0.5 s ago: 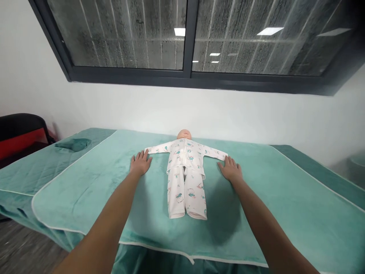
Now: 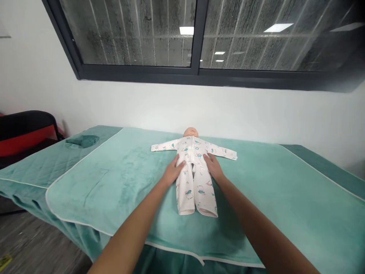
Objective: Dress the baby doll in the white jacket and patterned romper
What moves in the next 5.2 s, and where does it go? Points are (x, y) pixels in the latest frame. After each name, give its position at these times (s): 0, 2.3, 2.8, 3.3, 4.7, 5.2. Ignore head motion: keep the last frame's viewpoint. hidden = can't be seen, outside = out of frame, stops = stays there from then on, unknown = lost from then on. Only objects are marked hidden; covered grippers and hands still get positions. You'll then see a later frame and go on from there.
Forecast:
white patterned romper: hidden hidden hidden (192, 200) (233, 157) (233, 157)

